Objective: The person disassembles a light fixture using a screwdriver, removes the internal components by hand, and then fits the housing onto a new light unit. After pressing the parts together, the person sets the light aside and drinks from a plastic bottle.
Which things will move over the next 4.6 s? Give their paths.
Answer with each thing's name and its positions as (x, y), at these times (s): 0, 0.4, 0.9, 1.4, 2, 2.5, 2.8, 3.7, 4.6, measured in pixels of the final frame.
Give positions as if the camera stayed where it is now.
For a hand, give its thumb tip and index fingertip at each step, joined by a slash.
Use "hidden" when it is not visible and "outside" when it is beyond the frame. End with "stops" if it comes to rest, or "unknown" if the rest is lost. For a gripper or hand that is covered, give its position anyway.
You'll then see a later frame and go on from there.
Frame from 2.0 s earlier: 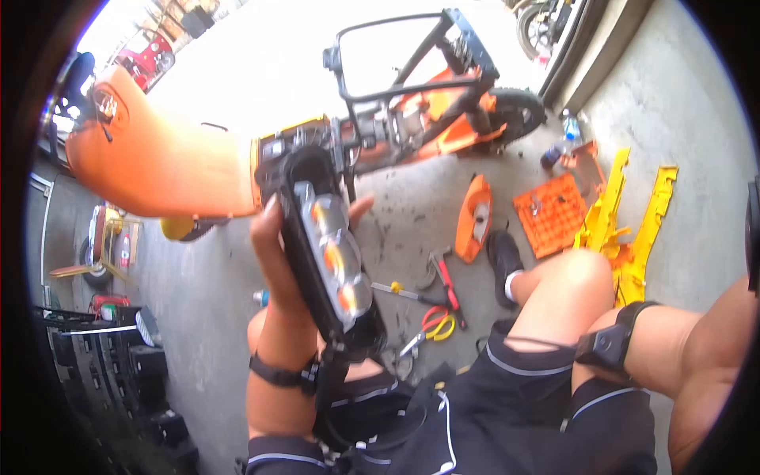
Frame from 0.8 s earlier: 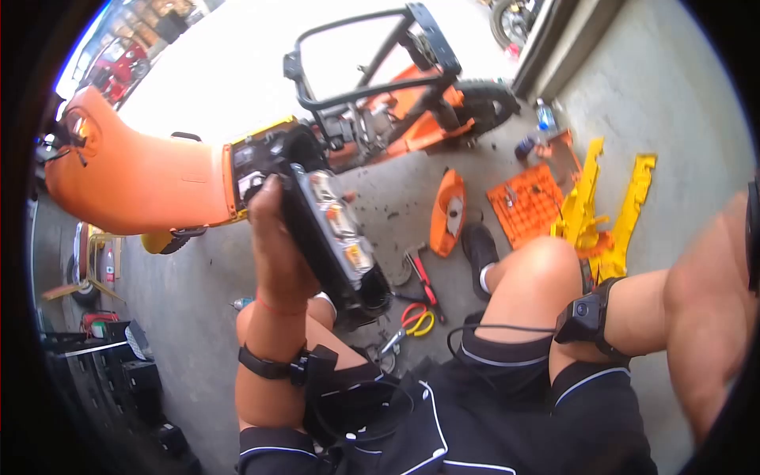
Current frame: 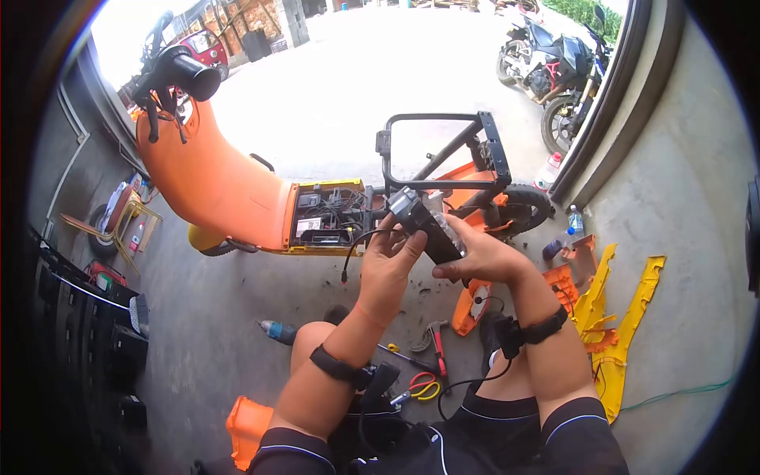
black LED headlight unit: (427, 226) (437, 223) (444, 212) (463, 226) (476, 235) (492, 246) (489, 236) (450, 260) (449, 228)
clear headlight cover with black rim: (321, 236) (321, 236) (321, 236) (321, 236) (321, 236) (331, 238) (344, 216) (388, 292) (382, 255)
left hand: (420, 233)/(409, 209) (365, 217)/(378, 202) (403, 249)/(404, 241) (429, 279)/(419, 249) (332, 252)/(331, 228) (337, 246)/(342, 233) (352, 227)/(338, 206) (349, 246)/(387, 246) (339, 229)/(383, 220)
right hand: (434, 274)/(435, 221) (433, 256)/(435, 225) (447, 245)/(463, 213) (477, 255)/(487, 228) (498, 256)/(501, 225) (508, 274)/(513, 236) (505, 261)/(514, 227) (447, 269)/(437, 252) (478, 223)/(449, 204)

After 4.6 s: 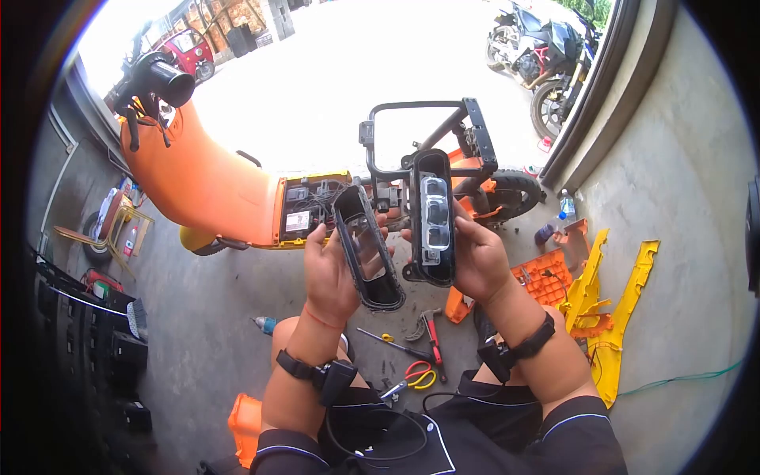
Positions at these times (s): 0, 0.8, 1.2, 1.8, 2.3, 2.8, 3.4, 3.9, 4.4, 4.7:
black LED headlight unit: (432, 217) (442, 238) (425, 244) (413, 244) (414, 246) (413, 248) (417, 244) (444, 234) (453, 227) (445, 230)
clear headlight cover with black rim: (366, 247) (389, 255) (381, 252) (379, 252) (383, 251) (382, 253) (382, 248) (361, 250) (370, 247) (360, 253)
left hand: (321, 223)/(366, 212) (355, 229)/(386, 220) (363, 228)/(386, 217) (367, 233)/(376, 214) (375, 234)/(376, 211) (374, 234)/(375, 212) (375, 237)/(374, 209) (328, 224)/(351, 207) (337, 226)/(353, 203) (327, 233)/(362, 218)
right hand: (462, 212)/(431, 193) (466, 231)/(445, 210) (443, 243)/(434, 215) (424, 250)/(424, 215) (425, 251)/(425, 217) (423, 257)/(425, 220) (427, 256)/(427, 216) (464, 232)/(457, 201) (473, 226)/(463, 196) (463, 230)/(454, 200)

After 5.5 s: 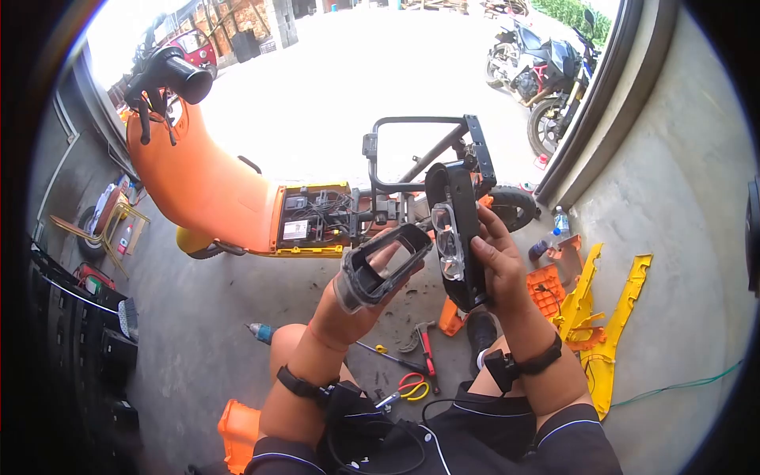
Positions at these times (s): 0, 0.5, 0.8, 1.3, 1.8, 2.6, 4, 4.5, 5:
black LED headlight unit: (456, 235) (456, 238) (446, 244) (428, 252) (417, 263) (418, 273) (415, 280) (418, 292) (422, 316)
clear headlight cover with black rim: (384, 266) (402, 257) (404, 260) (401, 263) (391, 273) (391, 286) (390, 287) (392, 296) (398, 317)
left hand: (385, 269)/(397, 234) (368, 255)/(408, 251) (369, 251)/(417, 258) (382, 255)/(422, 277) (376, 258)/(408, 279) (404, 269)/(408, 256) (410, 271)/(405, 262) (414, 286)/(406, 273) (420, 314)/(414, 305)
right hand: (475, 239)/(469, 203) (474, 258)/(471, 204) (466, 265)/(464, 214) (452, 274)/(450, 224) (431, 282)/(432, 233) (420, 277)/(430, 238) (414, 277)/(424, 248) (421, 287)/(423, 259) (426, 315)/(430, 294)

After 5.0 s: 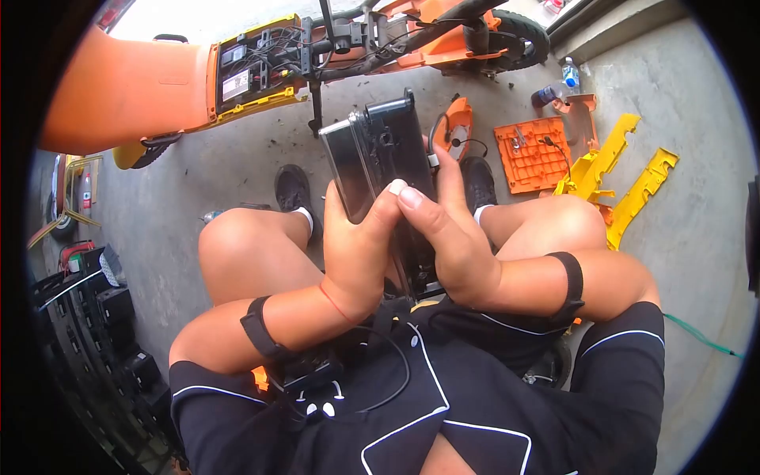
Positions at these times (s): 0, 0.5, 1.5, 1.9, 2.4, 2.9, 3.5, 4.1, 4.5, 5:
black LED headlight unit: (401, 184) (411, 104) (404, 30) (378, 60) (375, 82) (416, 80) (385, 213) (403, 274) (409, 269) (407, 270)
clear headlight cover with black rim: (360, 190) (359, 96) (413, 103) (410, 129) (408, 152) (442, 128) (434, 214) (437, 269) stops
left hand: (397, 182)/(388, 164) (408, 97)/(376, 82) (419, 160)/(288, 6) (423, 204)/(363, 21) (424, 221)/(358, 43) (461, 179)/(404, 40) (319, 87)/(378, 62) (366, 225)/(399, 196) (374, 233)/(403, 206) (377, 222)/(406, 201)
right hand: (409, 189)/(414, 144) (425, 89)/(415, 56) (421, 170)/outside (422, 210)/(410, 8) (416, 231)/(408, 25) (534, 20)/(408, 10) (420, 43)/(365, 107) (414, 182)/(394, 213) (413, 209)/(402, 215) (412, 214)/(411, 203)

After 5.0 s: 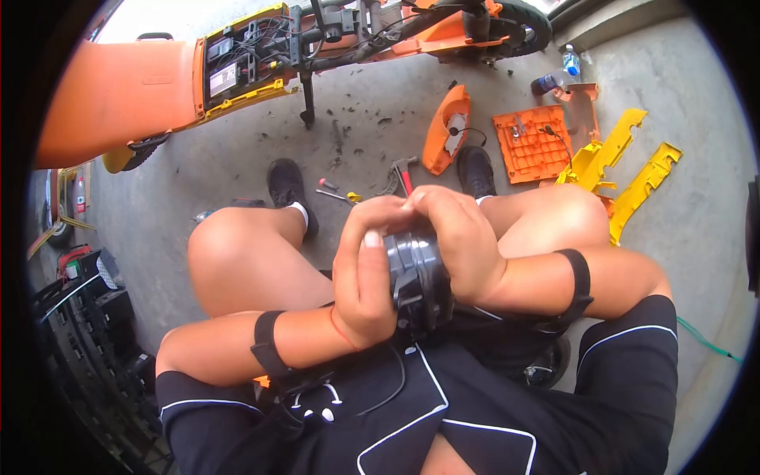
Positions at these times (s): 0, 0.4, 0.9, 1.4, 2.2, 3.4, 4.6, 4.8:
black LED headlight unit: (406, 283) (391, 206) (329, 174) (368, 112) (375, 70) (351, 212) (376, 184) (372, 184)
clear headlight cover with black rim: (435, 278) (427, 195) (377, 164) (415, 112) (428, 62) (399, 195) (420, 178) (415, 179)
left hand: (372, 233)/(403, 208) (363, 103)/(392, 99) (271, 71)/(310, 65) (343, 75)/(356, 58) (446, 147)/(395, 58) (331, 173)/(385, 166) (371, 161)/(418, 161) (368, 160)/(415, 158)
right hand: (410, 221)/(409, 208) (439, 69)/(415, 85) (393, 98)/(324, 136) (457, 47)/(367, 63) (413, 52)/(370, 58) (418, 151)/(360, 182) (504, 192)/(479, 184) (502, 191)/(478, 182)

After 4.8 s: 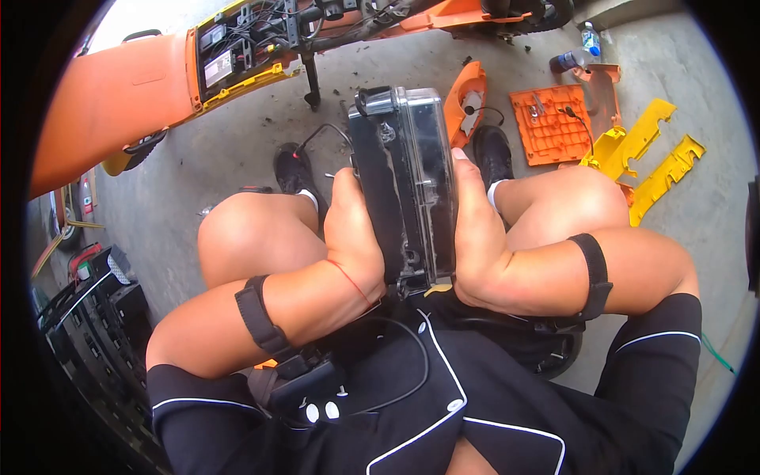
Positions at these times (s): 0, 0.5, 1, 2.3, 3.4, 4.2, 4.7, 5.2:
black LED headlight unit: (380, 194) (365, 154) (356, 110) (314, 135) (432, 132) (423, 314) (423, 314) (442, 232)
clear headlight cover with black rim: (430, 186) (415, 142) (380, 85) (324, 110) (477, 167) (465, 317) (463, 319) (496, 239)
left hand: (375, 161)/(430, 158) (361, 115)/(412, 110) (296, 83)/(350, 81) (289, 114)/(314, 61) (419, 194)/(423, 150) (346, 170)/(405, 200) (356, 176)/(418, 195) (352, 45)/(430, 53)
right hand: (529, 203)/(504, 199) (439, 108)/(388, 141) (414, 55)/(369, 101) (452, 40)/(410, 68) outside/(547, 11) (374, 172)/(386, 242) (371, 181)/(385, 237) (413, 18)/(409, 113)

